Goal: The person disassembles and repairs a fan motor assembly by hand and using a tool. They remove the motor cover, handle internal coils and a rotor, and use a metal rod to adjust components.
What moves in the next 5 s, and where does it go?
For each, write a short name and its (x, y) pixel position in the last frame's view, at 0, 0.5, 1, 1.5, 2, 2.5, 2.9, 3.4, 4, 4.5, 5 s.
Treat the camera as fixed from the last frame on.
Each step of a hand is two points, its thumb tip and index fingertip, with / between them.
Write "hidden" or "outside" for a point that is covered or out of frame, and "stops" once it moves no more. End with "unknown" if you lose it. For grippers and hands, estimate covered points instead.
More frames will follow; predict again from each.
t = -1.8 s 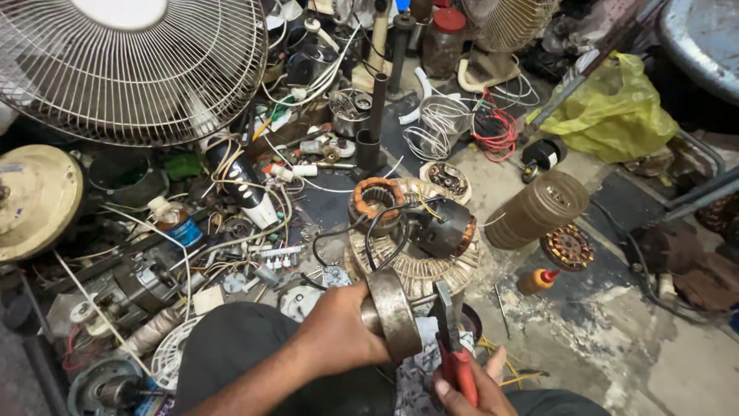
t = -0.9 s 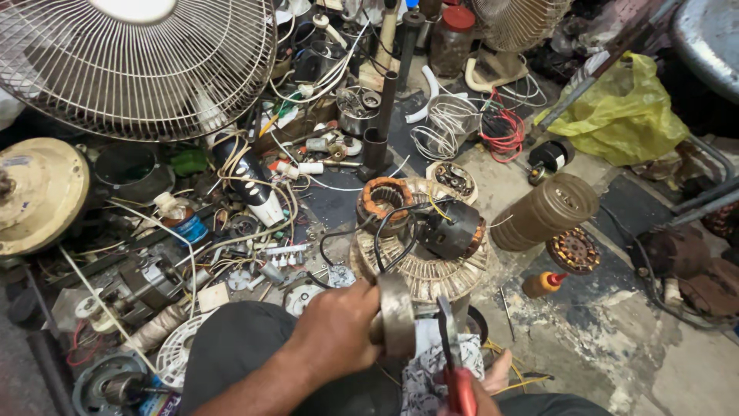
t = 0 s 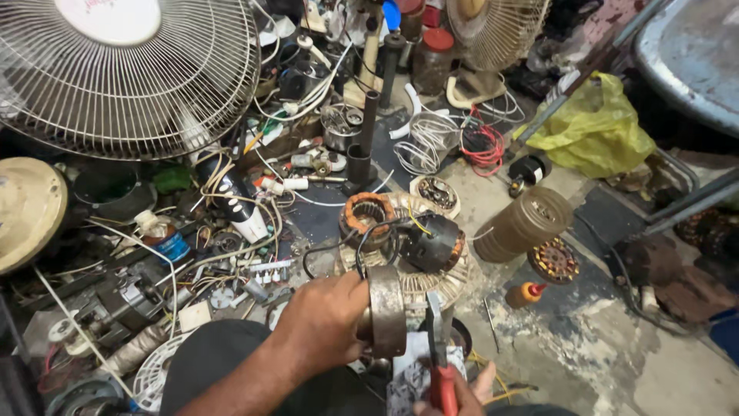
round metal motor cover: (387, 311) (380, 313) (385, 335) (365, 349) (359, 328) (365, 335) (367, 337) (374, 337) (380, 330) (376, 364) (361, 349)
metal rotor with shaft: (365, 321) (359, 323) (355, 327) (340, 327) (325, 327) (336, 335) (339, 338) (353, 347) (357, 343) (354, 343) (350, 342)
red-handled pliers: (440, 362) (454, 352) (455, 377) (447, 386) (479, 358) (446, 363) (448, 367) (453, 378) (448, 369) (454, 392) (536, 385)
left hand: (362, 332)/(364, 298) (377, 343)/(361, 299) (358, 368)/(381, 315) (350, 366)/(382, 351) (345, 362)/(364, 330) (365, 374)/(373, 336) (357, 373)/(356, 334) (361, 363)/(363, 320) (361, 362)/(357, 319) (365, 374)/(373, 367) (337, 372)/(363, 365)
right hand: (445, 374)/(449, 353) (439, 392)/(448, 347) (443, 397)/(454, 354) (429, 400)/(449, 353) (463, 383)/(469, 356) (436, 389)/(449, 352) (446, 390)/(454, 350) (445, 404)/(461, 361) (437, 403)/(448, 363) (445, 406)/(449, 364) (482, 383)/(482, 362)

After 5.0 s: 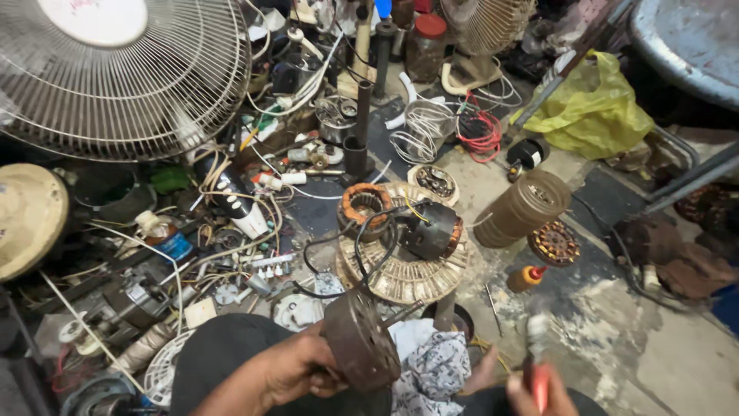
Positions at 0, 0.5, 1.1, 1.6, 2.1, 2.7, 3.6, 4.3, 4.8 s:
round metal motor cover: (361, 340) (379, 342) (382, 336) (376, 301) (383, 313) (393, 327) (407, 319) (415, 296) (421, 296)
metal rotor with shaft: (350, 334) (347, 334) (356, 330) (357, 307) (367, 320) (375, 331) hidden (397, 291) (402, 291)
red-handled pliers: (538, 367) (446, 406) stops
small dark piece of sandpaper: hidden hidden hidden hidden (434, 380) (465, 315) hidden hidden hidden
left hand: (338, 364)/(365, 356) (363, 366)/(379, 338) (368, 372)/(382, 331) (387, 330)/(377, 291) (381, 338)/(377, 297) (379, 344)/(383, 309) (385, 330)/(393, 307) (402, 302)/(419, 278) (398, 307)/(420, 273)
right hand: (485, 368)/(484, 348) (452, 348)/(464, 306) (436, 325)/(429, 321) (395, 399)/(398, 391) (442, 361)/(441, 351) (470, 317)/(464, 316) (446, 326)/(446, 336) (452, 318)/(455, 315) (447, 302)/(449, 331)

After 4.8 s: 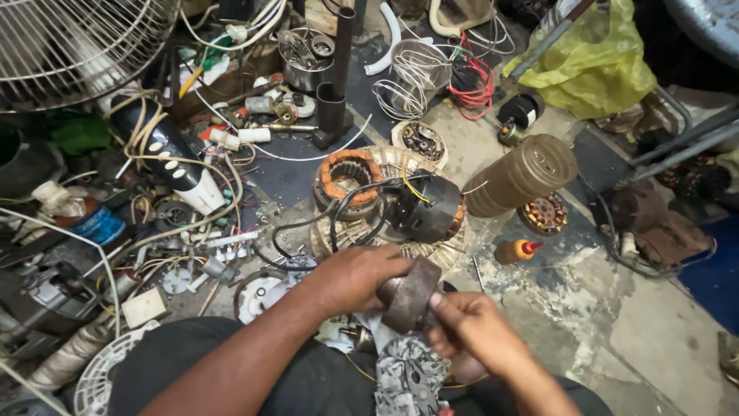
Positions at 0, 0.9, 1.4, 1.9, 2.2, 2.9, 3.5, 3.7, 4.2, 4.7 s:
left hand: (383, 306)/(411, 268) (389, 300)/(419, 261) (397, 294)/(422, 257) (390, 296)/(420, 262) (391, 297)/(421, 261) (391, 296)/(419, 261) (393, 296)/(422, 261) (390, 297)/(421, 260) (389, 297)/(420, 262) (384, 300)/(417, 261)
right hand: (441, 301)/(441, 333) (448, 320)/(453, 297) (466, 324)/(465, 304) (458, 303)/(462, 332) (456, 302)/(458, 332) (453, 321)/(456, 306) (461, 323)/(459, 299) (459, 327)/(460, 306) (453, 321)/(463, 314) (448, 303)/(446, 327)

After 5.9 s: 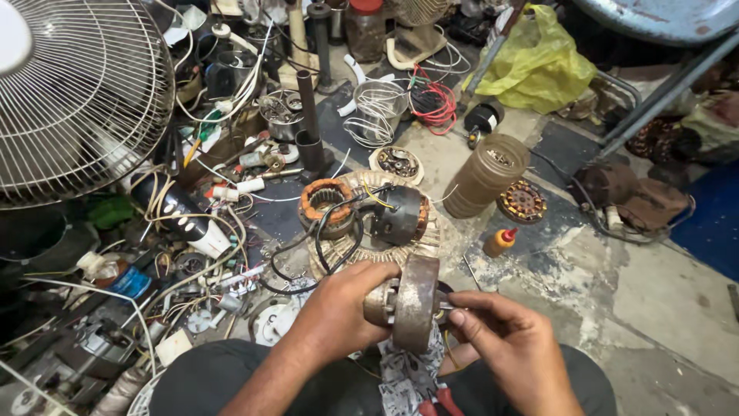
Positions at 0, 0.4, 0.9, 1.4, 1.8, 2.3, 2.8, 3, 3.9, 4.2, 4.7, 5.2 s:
round metal motor cover: (416, 304) (404, 317) (420, 312) (417, 327) (405, 332) (400, 339) (398, 338) (407, 332) (433, 346) (426, 341) (384, 339) (378, 356)
metal rotor with shaft: (379, 304) (366, 321) (357, 324) (357, 336) hidden hidden hidden (357, 350) (366, 348) (363, 344) (361, 356) (353, 361)
left hand: (389, 327)/(396, 271) (386, 351)/(381, 289) (376, 359)/(377, 300) (385, 376)/(386, 308) (393, 364)/(387, 296) (394, 359)/(391, 310) (388, 355)/(376, 302) (393, 370)/(380, 308) (367, 370)/(366, 325) (364, 369)/(364, 324) (361, 358)/(360, 326) (387, 379)/(373, 324)
right hand: (458, 320)/(451, 301) (457, 325)/(455, 308) (414, 355)/(426, 273) (404, 374)/(434, 274) (380, 390)/(424, 270) (375, 393)/(420, 282) (372, 392)/(416, 282) (387, 385)/(424, 277) (463, 369)/(431, 311) (453, 364)/(434, 317) (419, 340)/(412, 307) (384, 386)/(392, 312)

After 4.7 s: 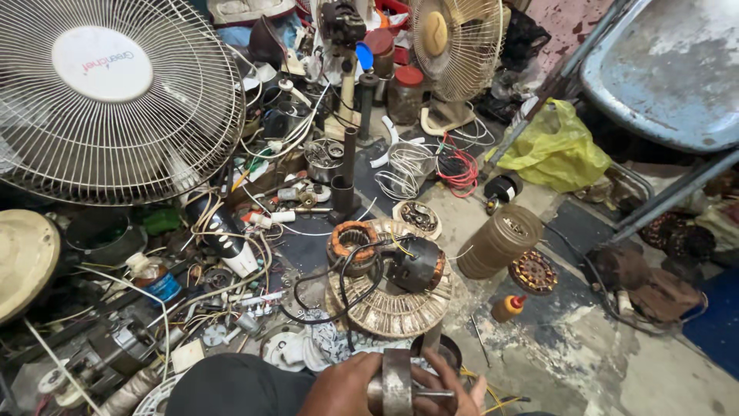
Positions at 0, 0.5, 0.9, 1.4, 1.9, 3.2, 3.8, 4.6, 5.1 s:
round metal motor cover: (397, 382) (394, 393) (395, 390) (437, 396) (444, 396) (448, 395) (439, 389) (420, 402) (400, 391)
metal rotor with shaft: (375, 393) (371, 392) (372, 395) (412, 397) (426, 395) (401, 391) (374, 395) hidden hidden
left hand: (375, 395)/(377, 364) (402, 414)/(394, 360) (401, 415)/(391, 364) outside/(407, 367) (400, 351)/(395, 349) (407, 401)/(402, 379) outside/(377, 375) outside/(406, 362) outside/(397, 356)
right hand: (431, 390)/(426, 356) outside/(409, 355) outside/(412, 361) (451, 414)/(426, 386) (475, 407)/(476, 372) (467, 413)/(443, 366) outside/(449, 360) outside/(441, 353) outside/(446, 364)

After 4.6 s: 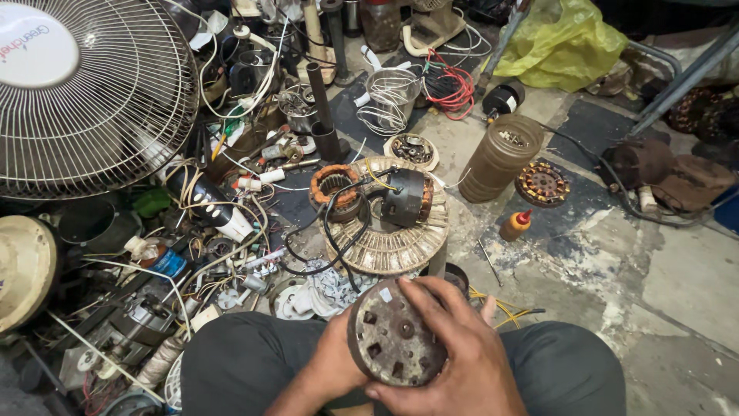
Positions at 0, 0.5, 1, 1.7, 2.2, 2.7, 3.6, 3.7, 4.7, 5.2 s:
round metal motor cover: (398, 333) (383, 325) (378, 321) (359, 287) (373, 288) (379, 290) (369, 279) (377, 245) (399, 232) (368, 285)
metal rotor with shaft: hidden hidden hidden hidden hidden hidden hidden (363, 251) (385, 237) (354, 298)
black motor housing with copper coil: (406, 198) (406, 198) (406, 198) (396, 198) (392, 170) (377, 164) stops
long flat metal file: (438, 263) (438, 263) (438, 263) (438, 263) (438, 263) (438, 263) (438, 263) (441, 260) (470, 236) (537, 204)
left hand: (400, 354)/(389, 296) (395, 351)/(378, 293) (370, 344)/(373, 284) (344, 294)/(341, 261) (353, 291)/(357, 271) (352, 298)/(356, 275) (343, 294)/(350, 250) (357, 268)/(354, 235) (392, 257)/(383, 225) (378, 306)/(360, 294)
right hand: (379, 395)/(407, 283) (410, 351)/(426, 293) (439, 317)/(439, 304) (427, 204)/(443, 191) (406, 143)/(399, 147) (379, 143)/(385, 139) (454, 180)/(468, 173) (457, 254)/(474, 248) (436, 273)/(475, 252) (485, 242)/(532, 217)

